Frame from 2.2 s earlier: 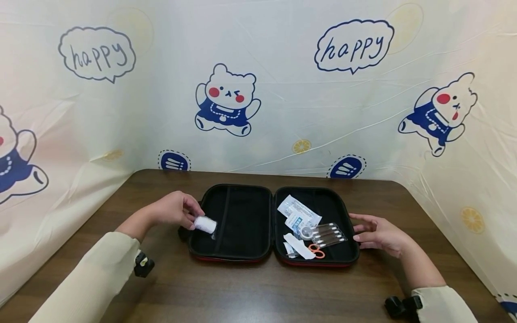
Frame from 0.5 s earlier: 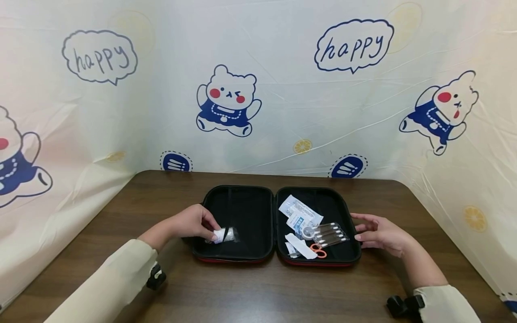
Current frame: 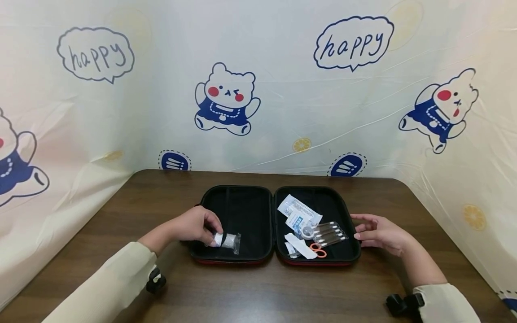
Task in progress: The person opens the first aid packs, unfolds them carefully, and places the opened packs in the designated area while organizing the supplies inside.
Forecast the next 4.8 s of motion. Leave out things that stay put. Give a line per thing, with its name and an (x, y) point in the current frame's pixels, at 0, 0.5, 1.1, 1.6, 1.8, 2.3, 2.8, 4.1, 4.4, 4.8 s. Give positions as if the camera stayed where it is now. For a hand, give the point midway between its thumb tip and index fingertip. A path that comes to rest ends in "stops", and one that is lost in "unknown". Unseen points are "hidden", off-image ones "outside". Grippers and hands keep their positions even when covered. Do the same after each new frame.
wrapped white gauze roll: (225, 240) (233, 234) (231, 231) (235, 236) (239, 236) stops
left hand: (210, 240) (216, 233) (212, 231) (217, 233) (219, 234) (218, 234) (218, 232) (255, 214) (271, 215) (284, 223)

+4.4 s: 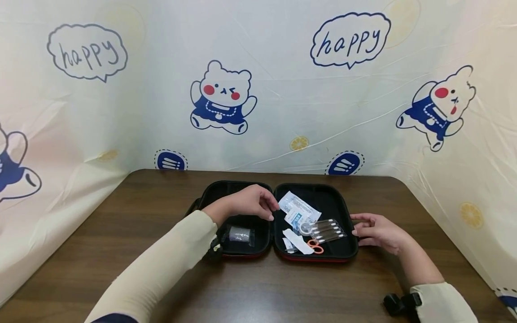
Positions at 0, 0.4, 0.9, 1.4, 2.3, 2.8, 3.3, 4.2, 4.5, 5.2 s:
white adhesive bandage strip: (298, 241) (298, 241) (299, 242) (298, 242) (290, 229) (277, 222) (260, 217) (227, 216) (217, 219) (204, 217)
left hand: (268, 215) (281, 223) (282, 233) (282, 233) (274, 222) (260, 215) (241, 209) (206, 208) (197, 212) (185, 211)

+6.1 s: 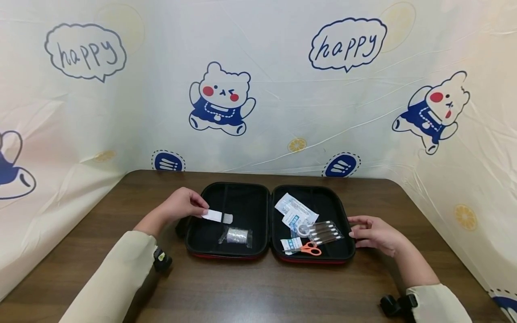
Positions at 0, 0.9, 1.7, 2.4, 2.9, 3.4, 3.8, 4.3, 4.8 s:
white adhesive bandage strip: (216, 216) (233, 221) (241, 219) stops
left hand: (199, 212) (213, 215) (216, 214) (214, 213) (217, 207) (235, 207) (254, 209) (274, 208) (284, 213)

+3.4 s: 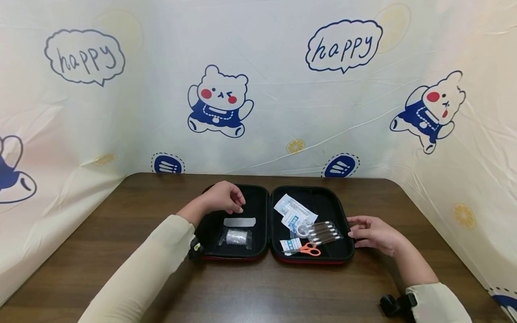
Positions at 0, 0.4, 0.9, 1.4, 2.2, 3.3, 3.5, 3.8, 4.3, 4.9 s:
small white and blue wipe packet: (292, 220) (292, 220) (292, 220) (293, 220) (290, 213) (267, 205) (261, 206) (254, 204) (243, 203) (226, 203)
left hand: (235, 208) (253, 210) (273, 209) (283, 214) (279, 208) (255, 200) (248, 199) (241, 198) (231, 198) (213, 198)

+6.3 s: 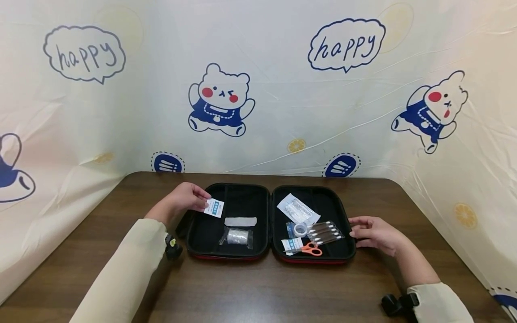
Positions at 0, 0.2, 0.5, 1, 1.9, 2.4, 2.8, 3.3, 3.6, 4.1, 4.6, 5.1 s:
small white and blue wipe packet: (214, 208) (215, 207) (213, 207) (218, 206) (231, 209) stops
left hand: (201, 202) (202, 201) (201, 202) (206, 200) (216, 207) (217, 207) (214, 205) (213, 199) (220, 198) (238, 202) (259, 208) (278, 221)

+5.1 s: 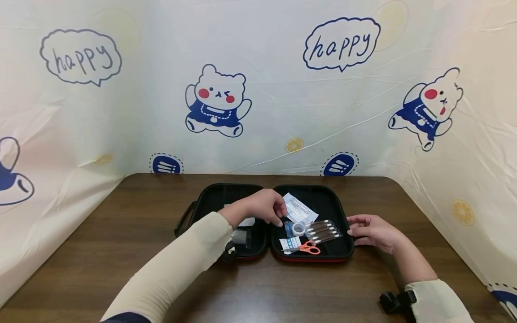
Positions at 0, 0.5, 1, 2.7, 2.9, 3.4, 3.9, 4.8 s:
tape roll in clear wrapper: (298, 229) (298, 229) (299, 230) (258, 208) (249, 206) (229, 206) (219, 204) (211, 199)
left hand: (275, 221) (284, 227) (284, 227) (244, 201) (234, 200) (216, 200) (206, 198) (199, 198)

